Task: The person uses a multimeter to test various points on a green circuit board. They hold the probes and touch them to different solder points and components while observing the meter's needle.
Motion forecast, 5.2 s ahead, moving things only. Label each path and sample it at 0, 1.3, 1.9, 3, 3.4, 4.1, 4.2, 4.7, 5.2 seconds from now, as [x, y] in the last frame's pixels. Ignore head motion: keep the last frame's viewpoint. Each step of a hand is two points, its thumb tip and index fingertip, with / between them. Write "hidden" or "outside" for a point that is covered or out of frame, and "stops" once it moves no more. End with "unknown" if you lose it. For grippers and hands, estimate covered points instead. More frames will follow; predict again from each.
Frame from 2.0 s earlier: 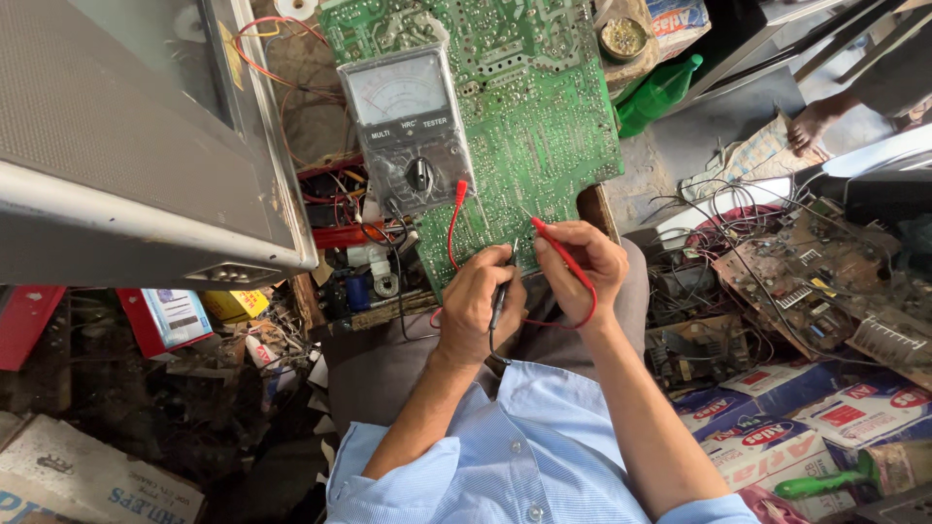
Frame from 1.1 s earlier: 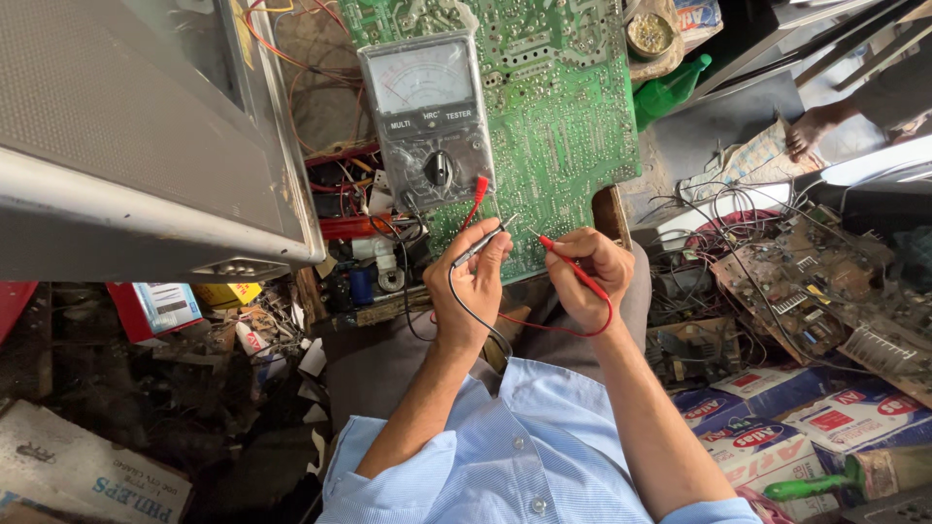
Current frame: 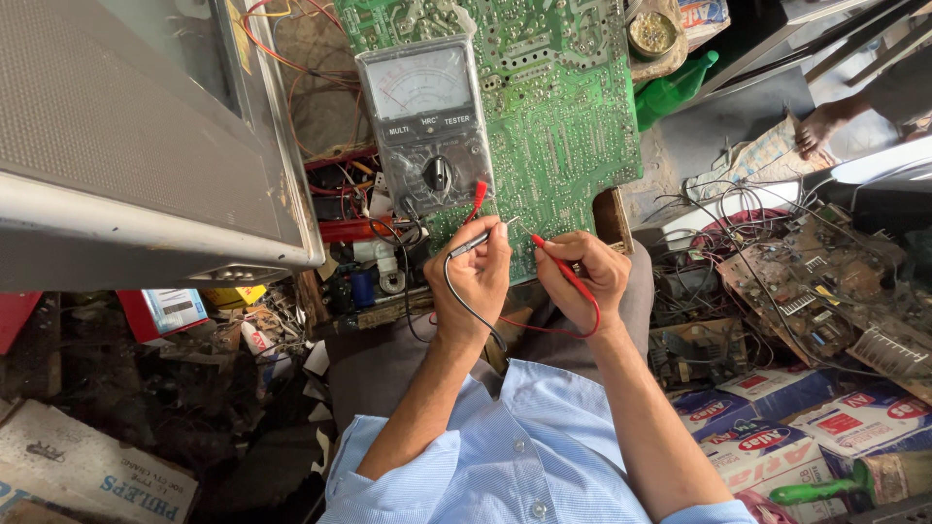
red multimeter probe: [564, 268] [563, 267] [542, 276] stops

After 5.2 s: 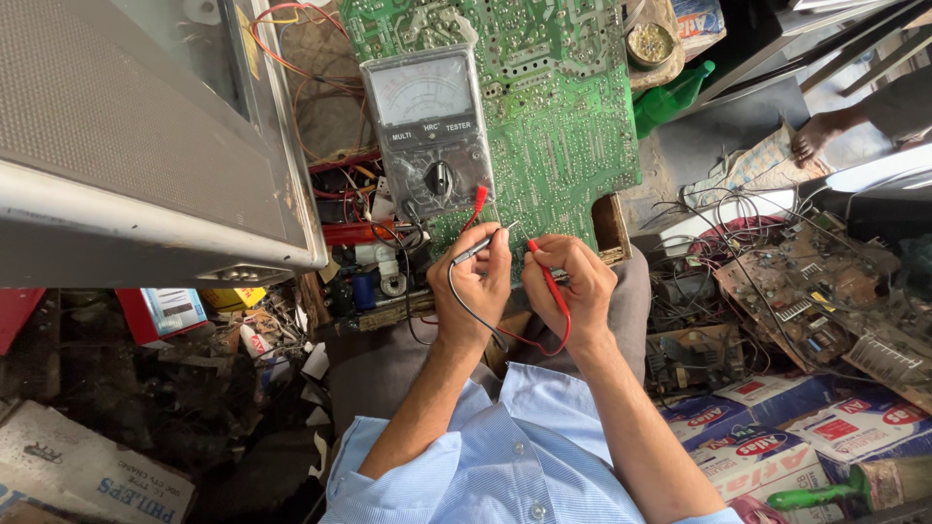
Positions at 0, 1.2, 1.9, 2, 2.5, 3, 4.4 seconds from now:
red multimeter probe: [548, 277] [577, 229] stops
black multimeter probe: [476, 247] [491, 266] [493, 265] [493, 264] [493, 263] [493, 262] hidden
left hand: [503, 231]/[500, 228] [510, 254]/[503, 238] stops
right hand: [530, 253]/[543, 260] [552, 217]/[565, 208] [552, 213]/[559, 198] [552, 213]/[557, 201] [547, 217]/[550, 215] [549, 216]/[549, 217] [553, 217]/[556, 221]

